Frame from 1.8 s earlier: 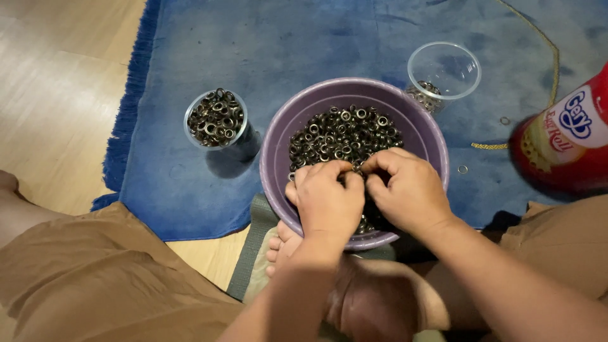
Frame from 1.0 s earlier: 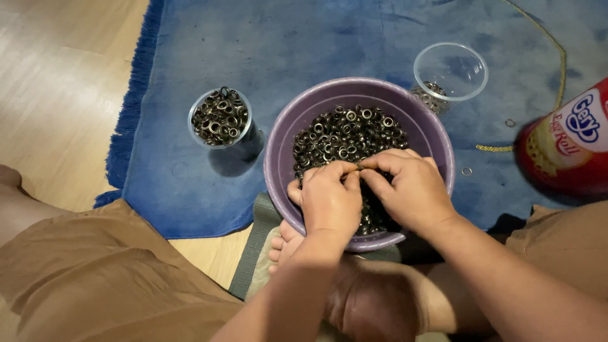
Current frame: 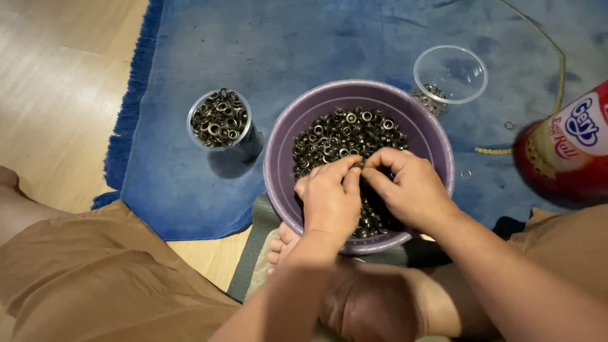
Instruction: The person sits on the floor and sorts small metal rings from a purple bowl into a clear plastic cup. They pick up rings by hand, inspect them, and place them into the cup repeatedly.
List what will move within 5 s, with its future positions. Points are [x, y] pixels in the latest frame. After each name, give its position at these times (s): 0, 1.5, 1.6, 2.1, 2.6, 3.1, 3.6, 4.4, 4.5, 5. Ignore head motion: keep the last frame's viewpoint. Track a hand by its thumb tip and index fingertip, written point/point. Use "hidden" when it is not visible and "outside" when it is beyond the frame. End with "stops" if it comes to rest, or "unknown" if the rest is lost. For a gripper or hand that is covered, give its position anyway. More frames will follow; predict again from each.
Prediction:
small metal ring: [361, 165] [444, 99] [468, 86] hidden hidden hidden hidden hidden hidden hidden
small dark metal eyelet: [357, 166] [360, 167] [357, 168] [359, 168] [370, 167] [356, 175] hidden hidden hidden hidden
left hand: [354, 171]/[359, 161] [355, 173]/[361, 169] [350, 170]/[356, 167] [353, 172]/[357, 165] [362, 171]/[363, 170] [350, 166]/[353, 159] [359, 213]/[356, 195] [333, 178]/[334, 157] [349, 185]/[341, 153] [358, 181]/[355, 169]
right hand: [364, 171]/[364, 172] [449, 98]/[448, 91] [473, 81]/[472, 73] [403, 139]/[393, 128] [379, 166]/[370, 159] [361, 180]/[356, 166] [365, 232]/[357, 207] [365, 192]/[355, 172] [355, 200]/[350, 168] [365, 181]/[353, 170]

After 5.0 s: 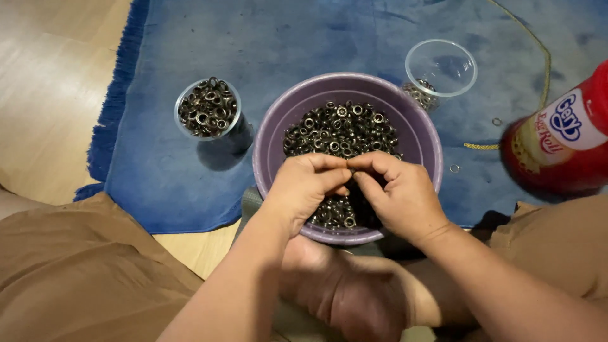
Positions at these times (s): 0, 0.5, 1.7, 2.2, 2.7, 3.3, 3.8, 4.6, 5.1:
small metal ring: hidden hidden hidden [353, 169] [349, 175] [453, 65] hidden hidden hidden
left hand: [350, 174]/[347, 163] [351, 171]/[354, 168] [334, 185]/[340, 175] [345, 176]/[349, 167] [350, 181]/[340, 149] [350, 183]/[342, 163] [357, 197]/[349, 180] [350, 174]/[350, 174] [351, 160]/[350, 169]
right hand: [357, 174]/[346, 163] [351, 182]/[345, 166] [368, 181]/[367, 172] [353, 181]/[349, 151] [353, 186]/[344, 176] [461, 69]/[447, 72] [402, 125]/[396, 115] [348, 180]/[341, 163] [353, 174]/[345, 162]

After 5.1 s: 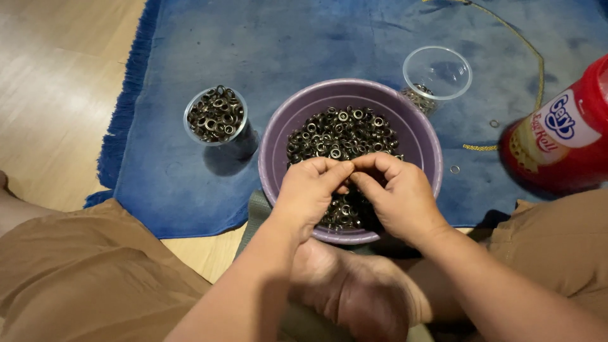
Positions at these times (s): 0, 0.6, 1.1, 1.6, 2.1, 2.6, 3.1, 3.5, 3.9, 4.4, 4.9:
left hand: [353, 162]/[352, 171] [348, 167]/[354, 169] [337, 167]/[338, 159] [342, 192]/[345, 186] [342, 179]/[342, 171] [348, 183]/[352, 178] [348, 178]/[351, 171] [349, 193]/[347, 190] [340, 175]/[342, 168] [341, 171]/[340, 165] [329, 173]/[332, 159]
right hand: [355, 175]/[347, 163] [360, 169]/[350, 161] [347, 185]/[342, 171] [351, 177]/[349, 176] [351, 170]/[343, 166] [355, 171]/[351, 168] [355, 170]/[349, 164] [361, 192]/[359, 175] [356, 174]/[348, 164] [364, 170]/[356, 144] [347, 186]/[328, 165]

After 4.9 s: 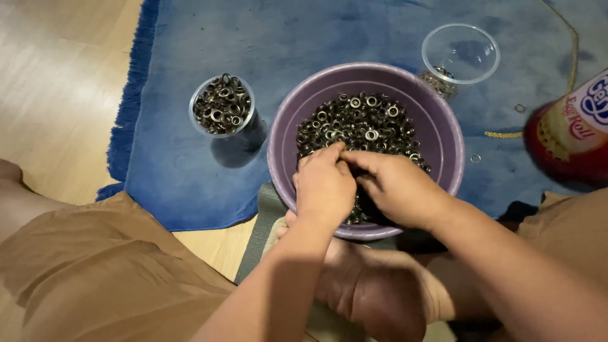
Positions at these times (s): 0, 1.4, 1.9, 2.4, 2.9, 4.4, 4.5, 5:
small dark metal eyelet: hidden [370, 141] [358, 153] [366, 152] [364, 156] hidden hidden hidden
left hand: [340, 164]/[343, 148] [355, 165]/[355, 162] [365, 168]/[363, 154] [353, 161]/[356, 153] [359, 165]/[361, 155] [358, 163]/[360, 155] [359, 159]/[357, 155] [366, 167]/[365, 153]
right hand: [359, 178]/[338, 156] [378, 147]/[371, 134] [358, 154]/[362, 146] [368, 154]/[372, 144] [366, 154]/[369, 144] [368, 162]/[361, 153] [369, 158]/[364, 150] [376, 155]/[363, 143]

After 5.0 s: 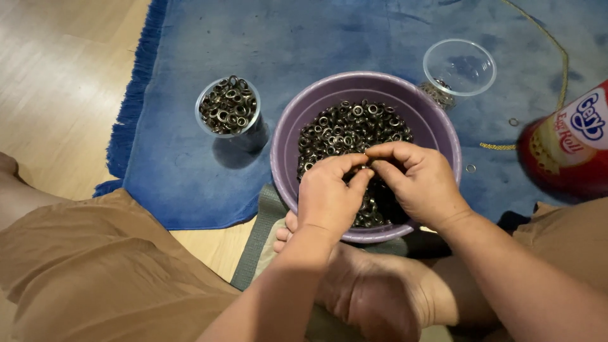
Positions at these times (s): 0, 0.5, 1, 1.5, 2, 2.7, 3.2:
left hand: [367, 172]/[367, 158] [369, 171]/[365, 159] [369, 171]/[366, 164] [372, 174]/[371, 164] [369, 171]/[366, 161] [358, 179]/[356, 180] [359, 161]/[363, 175]
right hand: [378, 160]/[366, 149] [379, 163]/[364, 146] [375, 160]/[371, 147] [372, 165]/[379, 152] [367, 157]/[363, 150] [434, 116]/[427, 103] [364, 175]/[359, 162]

